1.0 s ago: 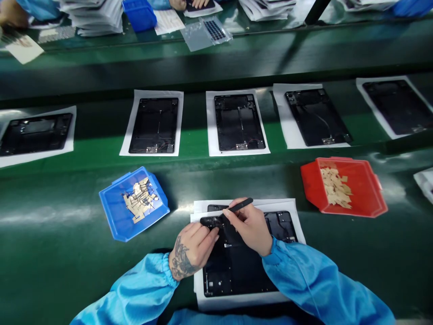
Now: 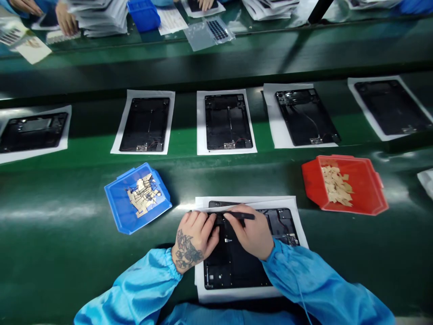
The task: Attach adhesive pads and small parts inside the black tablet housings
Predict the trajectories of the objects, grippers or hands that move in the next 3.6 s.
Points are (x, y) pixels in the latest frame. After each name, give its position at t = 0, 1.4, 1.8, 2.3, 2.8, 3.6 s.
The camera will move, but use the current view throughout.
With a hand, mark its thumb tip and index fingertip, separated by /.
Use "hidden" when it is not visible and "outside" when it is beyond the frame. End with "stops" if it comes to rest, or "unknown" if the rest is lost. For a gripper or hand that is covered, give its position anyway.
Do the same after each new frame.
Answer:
black tweezers: (239, 215) (250, 204) (261, 210) (248, 206) (255, 201) (240, 220)
left hand: (216, 228)/(216, 215) (221, 231)/(223, 216) (223, 231)/(227, 214) (223, 229)/(228, 212) (223, 232)/(231, 216) (220, 240)/(224, 221)
right hand: (231, 214)/(231, 212) (239, 205)/(242, 205) (244, 210)/(246, 209) (240, 208)/(243, 208) (247, 203)/(247, 201) (233, 221)/(232, 219)

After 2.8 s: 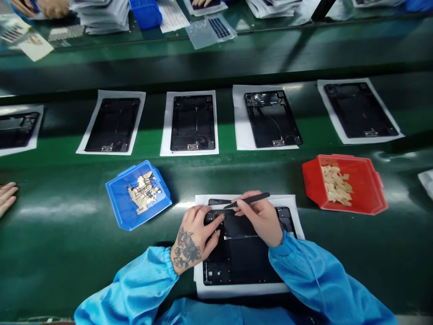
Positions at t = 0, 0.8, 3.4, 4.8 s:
black tweezers: (248, 200) (231, 219) hidden (284, 203)
black tablet housing on white sheet: (246, 246) (246, 246) (182, 55) (103, 125)
black tablet housing on white sheet: (193, 123) (193, 123) (226, 244) (291, 250)
left hand: (216, 230)/(224, 215) (212, 238)/(216, 220) (203, 228)/(209, 230) unknown
right hand: (239, 203)/(240, 200) (224, 220)/(222, 218) (209, 38)/(213, 36) (274, 205)/(275, 208)

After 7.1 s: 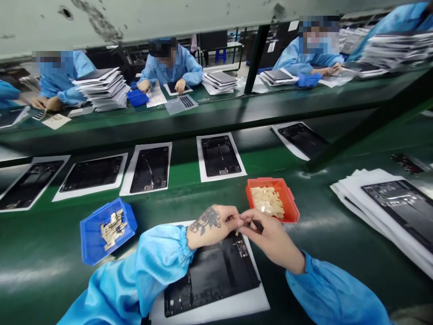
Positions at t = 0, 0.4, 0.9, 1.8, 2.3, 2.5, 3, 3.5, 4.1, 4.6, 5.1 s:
black tweezers: (253, 226) (286, 216) (292, 213) (290, 212) (300, 211) (298, 209) (293, 214) (291, 215) (284, 199) (249, 204) (194, 278)
small flex part with adhesive backing: (242, 223) (262, 205) (269, 208) (270, 206) (278, 196) (278, 200) (272, 199) (270, 205) (226, 202) (174, 231) (163, 243)
left hand: (244, 222)/(238, 228) (260, 203)/(257, 207) (271, 205)/(265, 204) (274, 206)/(268, 208) (272, 194)/(279, 193) (280, 198)/(276, 201) (271, 198)/(273, 200) (267, 204)/(272, 207) (224, 203)/(219, 183) (168, 230)/(179, 225) (155, 245)/(167, 235)
right hand: (241, 226)/(240, 222) (266, 205)/(265, 208) (272, 207)/(272, 213) (274, 205)/(274, 209) (288, 199)/(284, 204) (286, 200)/(282, 205) (278, 204)/(272, 202) (274, 207)/(270, 210) (277, 194)/(272, 191) (242, 198)/(234, 201) (176, 264)/(162, 266)

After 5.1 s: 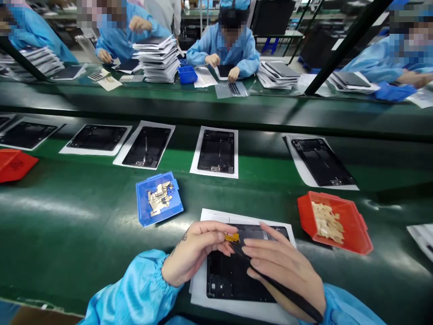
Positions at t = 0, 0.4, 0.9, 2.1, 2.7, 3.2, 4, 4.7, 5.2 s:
black tweezers: (288, 292) (276, 271) (245, 206) (241, 213) (238, 214) (238, 215) (250, 220) (245, 218) (244, 220)
small flex part with adhesive backing: (232, 237) (232, 238) (231, 217) (223, 226) (222, 228) stops
left hand: (224, 236)/(235, 230) (226, 236)/(241, 225) (219, 229)/(220, 224) (218, 240)/(227, 234) (219, 243)/(224, 235) (219, 241)/(223, 233) (222, 238)/(220, 226) (222, 238)/(222, 227) (223, 243)/(224, 227)
right hand: (250, 265)/(244, 264) (254, 263)/(250, 262) (241, 202)/(243, 202) (233, 214)/(235, 212) (231, 217)/(232, 215) (230, 217)/(232, 216) (238, 219)/(239, 220) (236, 219)/(237, 219) (235, 219)/(236, 220)

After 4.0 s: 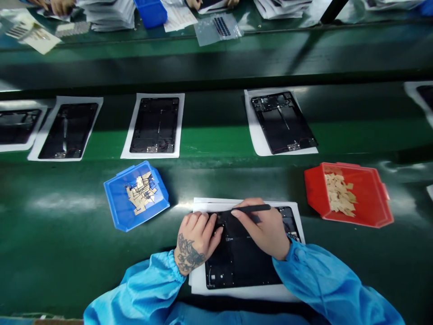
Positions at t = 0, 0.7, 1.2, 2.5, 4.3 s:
black tweezers: (250, 209) (244, 204) (243, 206) (275, 198) (326, 52)
black tablet housing on white sheet: (249, 248) (249, 248) (249, 248) (251, 249) (298, 122)
right hand: (236, 209)/(237, 209) (233, 206)/(235, 206) (232, 207)/(233, 207) (261, 196)/(252, 205) (318, 57)/(313, 48)

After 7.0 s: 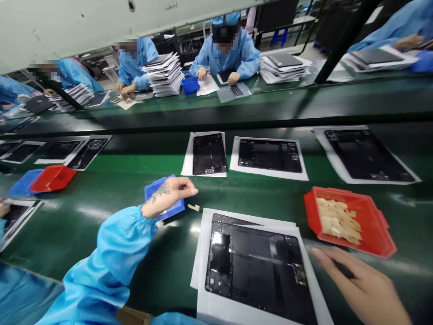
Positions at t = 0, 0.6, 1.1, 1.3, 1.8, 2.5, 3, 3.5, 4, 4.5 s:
black tweezers: hidden (354, 250) (401, 250) (405, 248) (406, 249) (414, 248) (431, 250) (406, 250) (391, 238) (354, 245)
small flex part with adhesive backing: (194, 207) (327, 231) (353, 228) (359, 229) (360, 228) (372, 221) (380, 222) (368, 221) (336, 206) (255, 219)
left hand: (198, 191)/(193, 195) (353, 215)/(332, 218) (372, 226)/(351, 221) (376, 228)/(351, 220) (372, 225)/(354, 224) (379, 227)/(369, 225) (385, 223)/(383, 225) (367, 221)/(373, 222) (337, 210)/(338, 202) (252, 217)/(260, 215)

